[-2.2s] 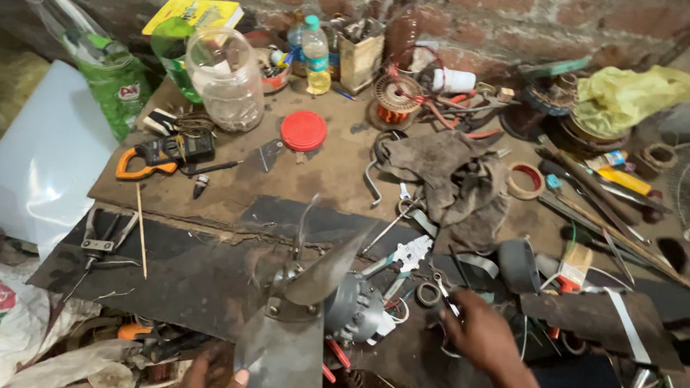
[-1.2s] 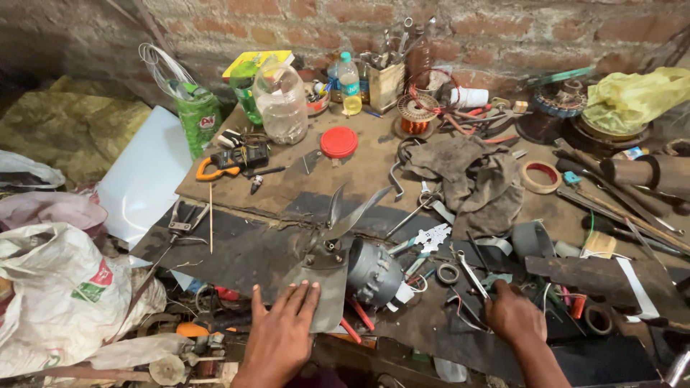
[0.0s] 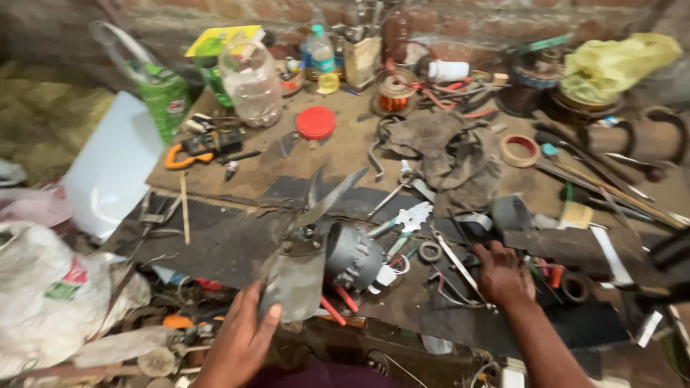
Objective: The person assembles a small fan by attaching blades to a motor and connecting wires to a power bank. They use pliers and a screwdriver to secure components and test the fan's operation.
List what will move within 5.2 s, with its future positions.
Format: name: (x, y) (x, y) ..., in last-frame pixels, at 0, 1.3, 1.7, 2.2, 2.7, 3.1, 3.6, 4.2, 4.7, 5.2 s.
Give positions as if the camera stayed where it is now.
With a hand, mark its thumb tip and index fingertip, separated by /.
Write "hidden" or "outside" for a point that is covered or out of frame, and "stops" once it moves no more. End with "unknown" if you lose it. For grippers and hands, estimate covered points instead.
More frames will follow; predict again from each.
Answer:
fan motor with grey blades: (329, 254) (322, 259) (320, 257) (318, 255) (318, 256) (318, 250) (300, 243) (280, 239) (329, 267) (338, 267)
green-handled screwdriver: (482, 248) (354, 241) hidden hidden hidden (449, 237) (462, 270) (446, 274) (434, 278) (434, 278)
left hand: (276, 306)/(259, 281) (294, 250)/(291, 232) (292, 249)/(290, 229) (293, 249)/(291, 231) (291, 252)/(286, 233) (291, 256)/(283, 249) (277, 256)/(276, 248) (269, 249)/(256, 220) (290, 226)/(298, 220) (300, 249)/(287, 206)
right hand: (482, 272)/(475, 251) (352, 249)/(337, 231) (344, 245)/(324, 235) (313, 243)/(314, 236) (312, 250)/(306, 241) (431, 246)/(442, 226) (440, 279)/(465, 263) (400, 279)/(414, 273) (354, 293)/(379, 278) (369, 304)/(371, 307)

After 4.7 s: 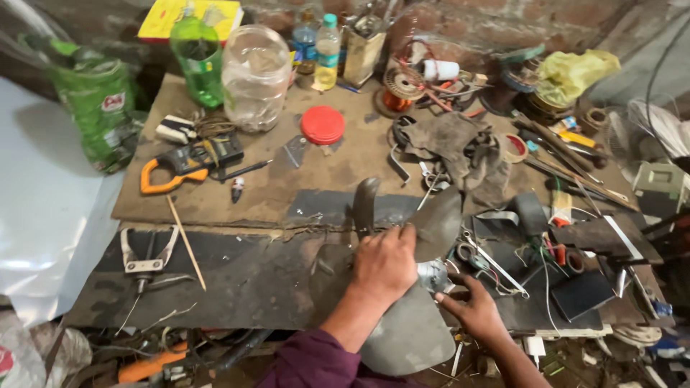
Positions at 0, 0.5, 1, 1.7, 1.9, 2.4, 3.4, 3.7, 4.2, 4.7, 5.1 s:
fan motor with grey blades: (418, 278) (424, 276) (417, 284) (383, 248) (377, 244) (312, 261) (329, 284) (333, 282) (333, 269) (353, 293) (343, 285)
red-handled pliers: hidden hidden hidden (403, 316) (403, 316) (403, 316) (403, 316) (404, 313) (443, 275) (462, 279) (462, 279)
left hand: (407, 246)/(410, 237) (402, 266)/(366, 220) (399, 261)/(373, 228) (337, 212)/(329, 207) (319, 218)/(318, 219) (242, 241)/(269, 261) (335, 313)/(277, 274) (327, 302)/(277, 270) (296, 282)/(268, 264) (372, 288)/(349, 269) (321, 287)/(318, 281)
right hand: (440, 298)/(452, 278) (458, 306)/(452, 307) (464, 293)/(447, 301) (430, 266)/(429, 236) (421, 256)/(432, 216) (325, 271)/(346, 179) (419, 348)/(423, 302) (417, 338)/(417, 303) (469, 275)/(478, 259) (404, 296)/(409, 281) (383, 265)/(385, 257)

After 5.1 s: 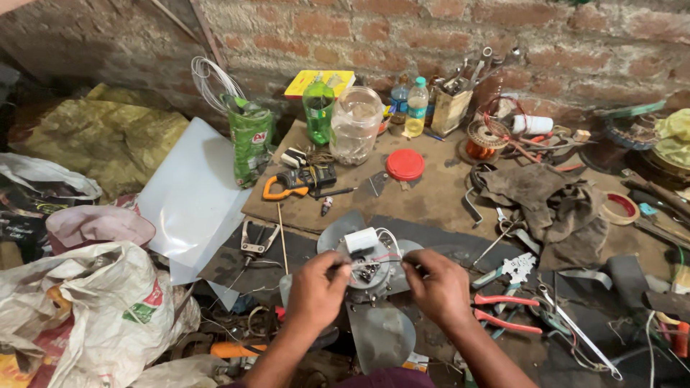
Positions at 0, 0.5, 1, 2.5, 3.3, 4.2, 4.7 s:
left hand: (346, 268)/(345, 263) (341, 256)/(337, 249) (381, 262)/(380, 257) (380, 258)/(379, 250) (368, 246)/(365, 230) (360, 296)/(365, 286) (358, 295)/(365, 286)
right hand: (404, 266)/(408, 260) (412, 265)/(415, 262) (401, 267)/(404, 269) (392, 264)/(396, 257) (398, 262)/(405, 257) (378, 294)/(385, 300) (384, 298)/(380, 286)

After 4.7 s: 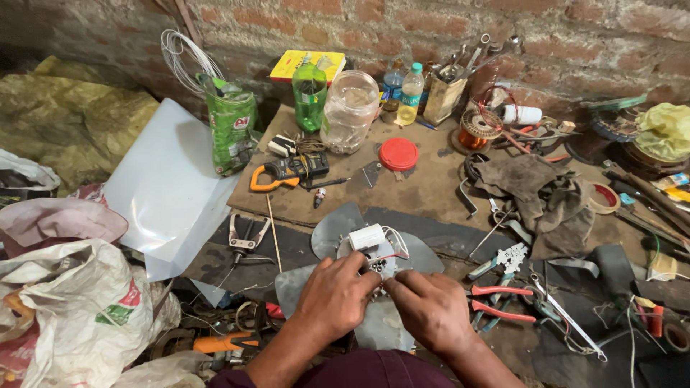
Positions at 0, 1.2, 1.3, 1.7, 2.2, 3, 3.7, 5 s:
left hand: (369, 291)/(376, 282) (374, 293)/(374, 277) (380, 281)/(375, 265) (397, 256)/(408, 241) (396, 256)/(398, 248) (391, 262)/(397, 252) (364, 240)/(366, 235) (334, 283)/(333, 271)
right hand: (397, 294)/(393, 282) (393, 289)/(409, 290) (405, 284)/(419, 281) (409, 268)/(418, 258) (412, 257)/(413, 267) (405, 263)/(416, 261) (419, 274)/(427, 282) (525, 341)/(524, 331)

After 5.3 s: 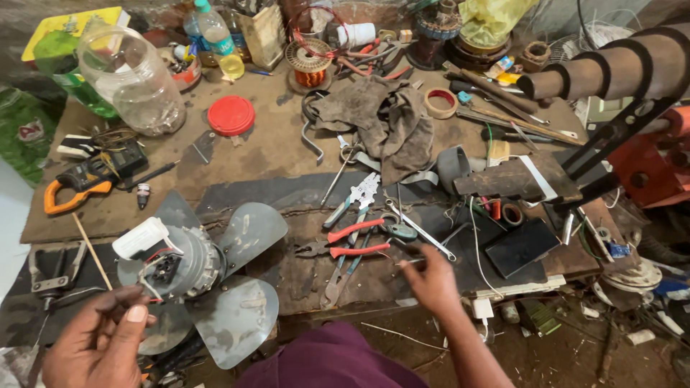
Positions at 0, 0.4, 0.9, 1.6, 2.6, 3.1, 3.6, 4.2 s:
fan motor with grey blades: (183, 267) (183, 267) (183, 267) (183, 267) (183, 267) (183, 267) (183, 267) (165, 278)
silver wrench: (420, 231) (417, 229) (426, 191) (402, 206) stops
green-handled screwdriver: (401, 231) (401, 231) (401, 231) (390, 231) (395, 198) stops
red-handled pliers: (343, 241) (343, 241) (343, 241) (343, 241) (340, 245) (382, 166) (375, 168) (375, 168)
left hand: (137, 311)/(134, 295) (120, 327)/(114, 309) (118, 344)/(114, 325) (100, 357)/(96, 338) (120, 360)/(116, 343) (111, 364)/(100, 351) (155, 313)/(132, 298) (111, 296)/(119, 293)
right hand: (404, 264)/(411, 248) (440, 255)/(447, 240) (446, 213)/(448, 214) (394, 253)/(384, 219) (344, 247)/(343, 230) (337, 185)/(337, 164) (239, 274)/(235, 252) (230, 265)/(240, 263)

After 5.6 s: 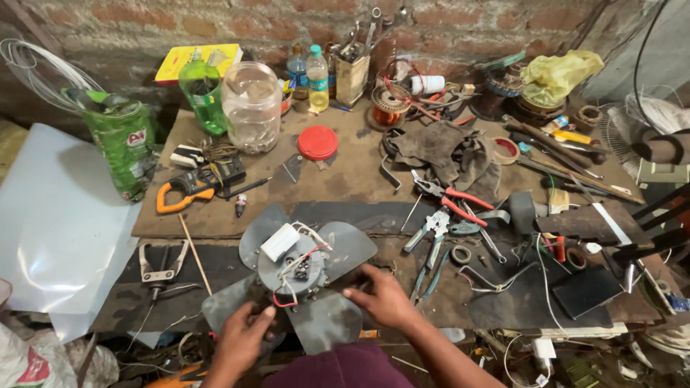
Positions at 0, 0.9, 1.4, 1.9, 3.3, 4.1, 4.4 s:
fan motor with grey blades: (295, 269) (307, 260) stops
bent grey metal bracket: hidden (390, 168) (425, 153) (416, 217) (412, 220) (422, 223) (422, 223)
left hand: (270, 312)/(268, 318) outside (291, 341)/(284, 338) (319, 331)/(310, 326) (306, 343)/(299, 337) (280, 303)/(277, 305) (277, 298)/(280, 306)
right hand: (348, 293)/(355, 284) (390, 189)/(392, 182) (456, 163)/(454, 168) (433, 249)/(433, 250) (415, 243)/(428, 227) (342, 275)/(338, 291) (332, 273)/(332, 291)

